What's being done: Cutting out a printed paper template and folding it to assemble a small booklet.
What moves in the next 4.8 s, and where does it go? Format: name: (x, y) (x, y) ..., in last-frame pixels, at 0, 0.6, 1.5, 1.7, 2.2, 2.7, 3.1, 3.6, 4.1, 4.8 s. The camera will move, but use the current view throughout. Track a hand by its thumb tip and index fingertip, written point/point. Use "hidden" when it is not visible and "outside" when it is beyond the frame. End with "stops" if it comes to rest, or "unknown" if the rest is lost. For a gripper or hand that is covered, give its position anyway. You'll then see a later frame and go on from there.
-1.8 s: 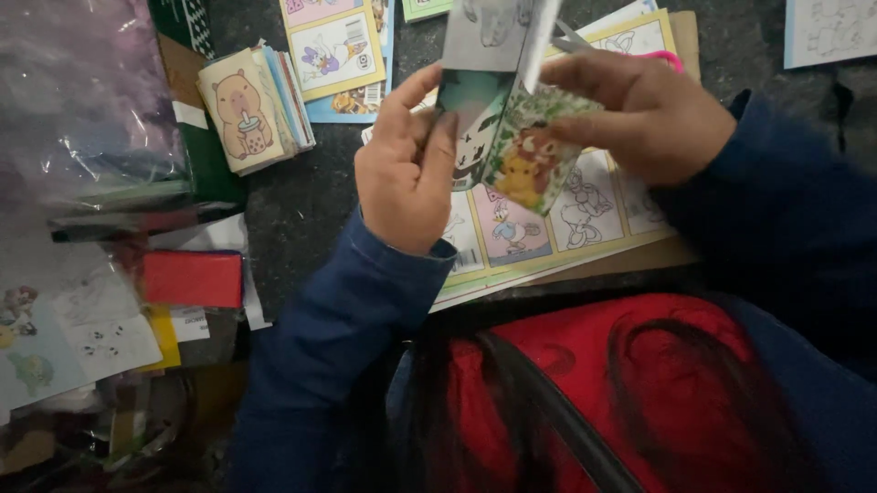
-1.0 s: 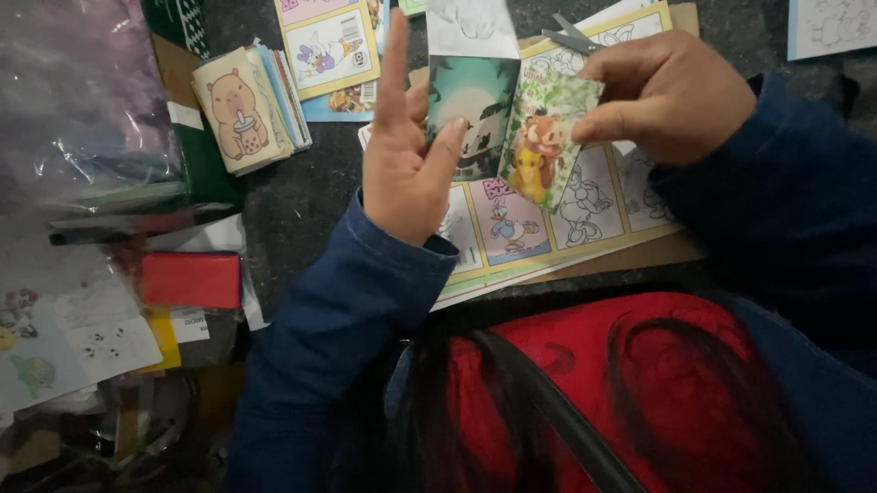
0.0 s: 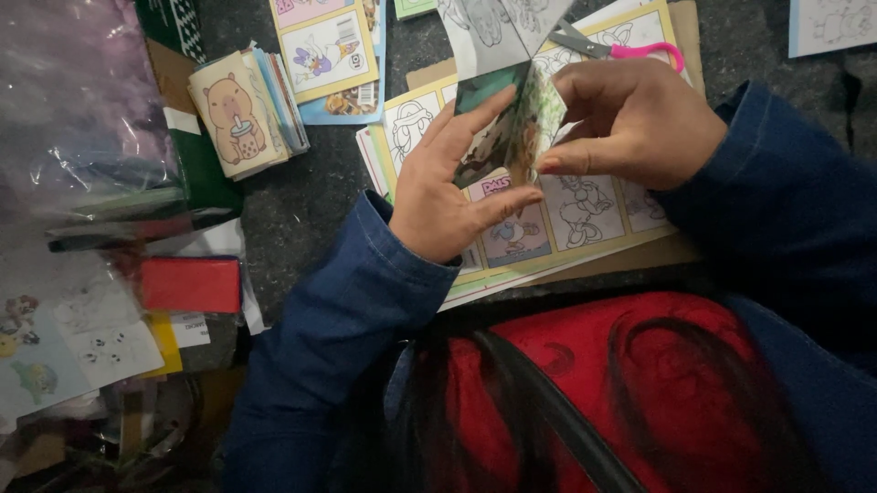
printed lion cartoon paper booklet template: (513, 90) (500, 88) (484, 87) (489, 92) (498, 99) (533, 126) (512, 140) (486, 168) (504, 131) (529, 90)
left hand: (539, 203)/(509, 88) (469, 140)/(462, 73) (405, 97)/(418, 76) (411, 93)/(409, 84) (440, 114)/(441, 110) (487, 128)/(496, 113) (503, 139)/(514, 109) (503, 152)/(511, 124) (470, 128)/(480, 106) (482, 139)/(417, 25)
right hand: (550, 167)/(537, 133) (575, 133)/(546, 111) (578, 91)/(563, 87) (590, 107)/(562, 94) (609, 125)/(559, 146) (567, 124)/(531, 61) (557, 152)/(510, 89) (546, 172)/(504, 105) (553, 155)/(543, 101) (584, 83)/(595, 59)

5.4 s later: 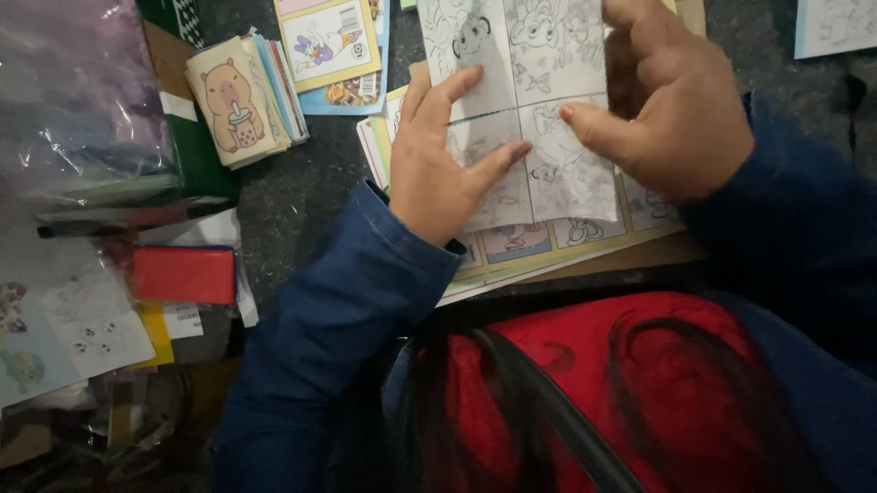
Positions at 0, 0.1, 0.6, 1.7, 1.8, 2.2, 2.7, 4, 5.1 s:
printed lion cartoon paper booklet template: (519, 107) (516, 107) (528, 103) (523, 105) (519, 105) (511, 113) (504, 113) (511, 148) (512, 136)
left hand: (521, 148)/(475, 73) (521, 147)/(472, 75) (506, 145)/(411, 41) (494, 159)/(457, 70) (488, 151)/(451, 67) (463, 132)/(443, 60) (456, 119)/(439, 59) (444, 164)/(471, 145) (461, 146)/(443, 95)
right hand: (572, 109)/(578, 11) (569, 121)/(581, 15) (566, 100)/(603, 14) (509, 221)/(524, 137) (513, 207)/(521, 126) (515, 214)/(510, 132) (527, 202)/(506, 174) (590, 156)/(575, 141) (575, 107)/(570, 57)

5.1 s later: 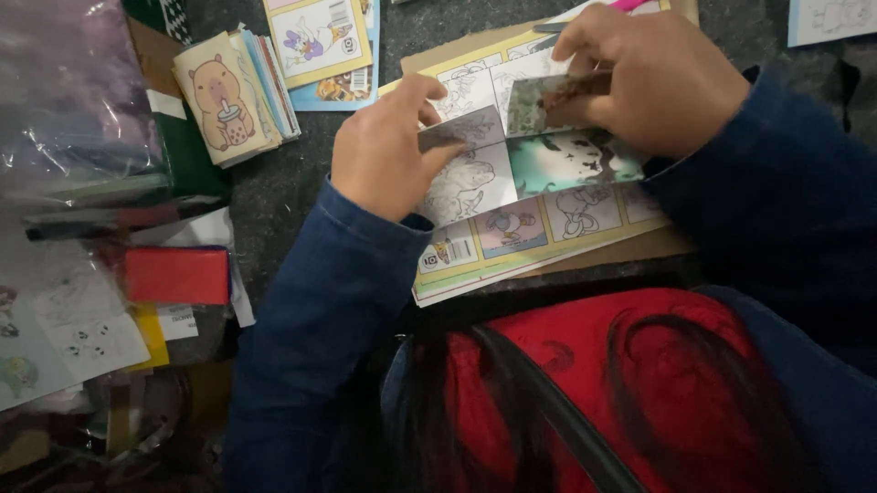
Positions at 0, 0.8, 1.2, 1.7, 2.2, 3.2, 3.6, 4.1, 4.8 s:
printed lion cartoon paper booklet template: (507, 140) (516, 179) (516, 181) (518, 185) (516, 186) (527, 190) (537, 187) (516, 185) (512, 188)
left hand: (456, 150)/(437, 99) (472, 170)/(451, 135) (468, 171)/(461, 131) (466, 176)/(472, 126) (464, 171)/(477, 122) (533, 213)/(499, 128) (570, 267)/(521, 146) (579, 284)/(555, 164) (519, 296)/(498, 192)
right hand: (570, 110)/(565, 60) (553, 148)/(553, 96) (542, 144)/(533, 99) (532, 129)/(532, 101) (526, 128)/(532, 107) (517, 132)/(530, 104) (520, 124)/(525, 105) (522, 113)/(528, 104) (520, 121)/(523, 105)

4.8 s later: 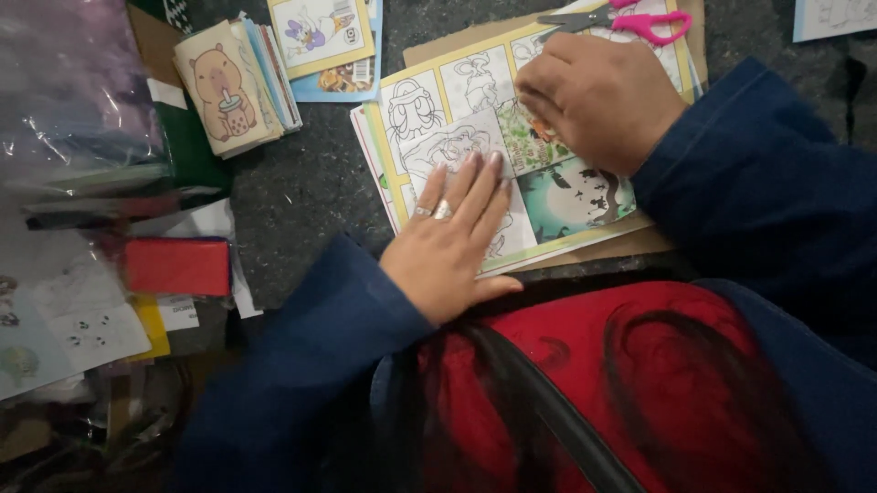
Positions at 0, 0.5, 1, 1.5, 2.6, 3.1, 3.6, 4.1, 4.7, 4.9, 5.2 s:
printed lion cartoon paper booklet template: (517, 175) (515, 176) (516, 122) (525, 132) (515, 188) (496, 189) (496, 172) (503, 183) (500, 189) (503, 182) (494, 174)
left hand: (522, 286)/(502, 179) (464, 194)/(458, 110) (447, 165)/(442, 153) (462, 156)/(429, 150) (485, 188)/(495, 184) (482, 152)/(462, 81) (490, 168)/(497, 126) (501, 165)/(502, 127) (481, 163)/(498, 143) (456, 146)/(487, 127) (425, 127)/(463, 120)
right hand: (525, 105)/(530, 88) (560, 145)/(551, 108) (601, 103)/(604, 86) (588, 99)/(595, 91) (527, 164)/(501, 74) (541, 143)/(524, 114) (536, 136)/(525, 101) (528, 148)/(498, 130) (533, 159)/(497, 133) (538, 161)/(521, 97) (557, 148)/(546, 102)

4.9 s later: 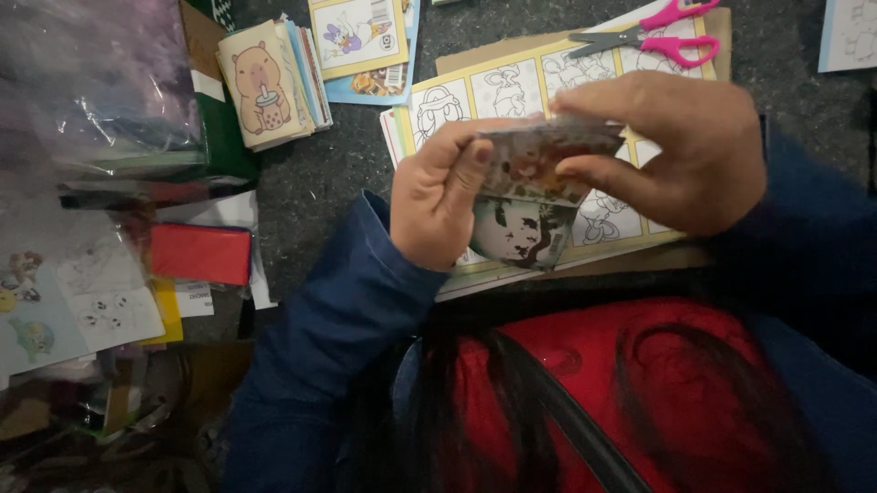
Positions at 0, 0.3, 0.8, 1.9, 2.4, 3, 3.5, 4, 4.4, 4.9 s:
printed lion cartoon paper booklet template: (532, 192) (521, 185) (520, 191) (524, 159) (541, 128) (558, 88) (491, 128) (477, 133) (506, 150) (511, 139)
left hand: (489, 155)/(519, 139) (460, 136)/(495, 131) (452, 119)/(480, 103) (479, 117)/(482, 119) (489, 133)/(489, 128) (474, 140)/(466, 137) (431, 121)/(506, 114) (467, 157)/(485, 117) (508, 229)/(532, 121) (509, 170)/(528, 117)
right hand: (567, 173)/(555, 112) (583, 163)/(575, 118) (577, 152)/(562, 103) (597, 88)/(589, 83) (612, 46)/(609, 58) (665, 14)/(648, 26) (567, 202)/(550, 179) (549, 208)/(540, 196) (564, 142)/(561, 124) (568, 130)/(566, 109)

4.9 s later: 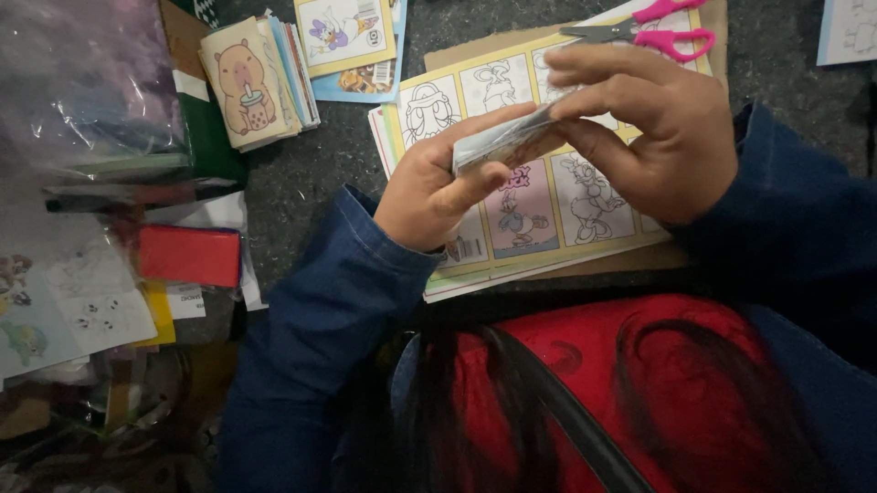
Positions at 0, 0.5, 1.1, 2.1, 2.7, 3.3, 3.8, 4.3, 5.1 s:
printed lion cartoon paper booklet template: (507, 140) (508, 135) (520, 152) (507, 130) (489, 152) (528, 145) (518, 128) (519, 128) (521, 134)
left hand: (505, 172)/(525, 116) (473, 158)/(503, 122) (477, 147)/(494, 138) (481, 142)/(483, 119) (507, 160)/(531, 122) (513, 191)/(524, 155) (521, 188)/(528, 161) (521, 178)/(520, 163) (523, 197)/(522, 178)
right hand: (565, 131)/(563, 109) (573, 130)/(561, 94) (562, 151)/(564, 113) (571, 126)/(561, 110) (542, 164)/(536, 144) (561, 178)/(551, 136) (559, 184)/(538, 160) (560, 184)/(537, 162) (545, 190)/(545, 162)

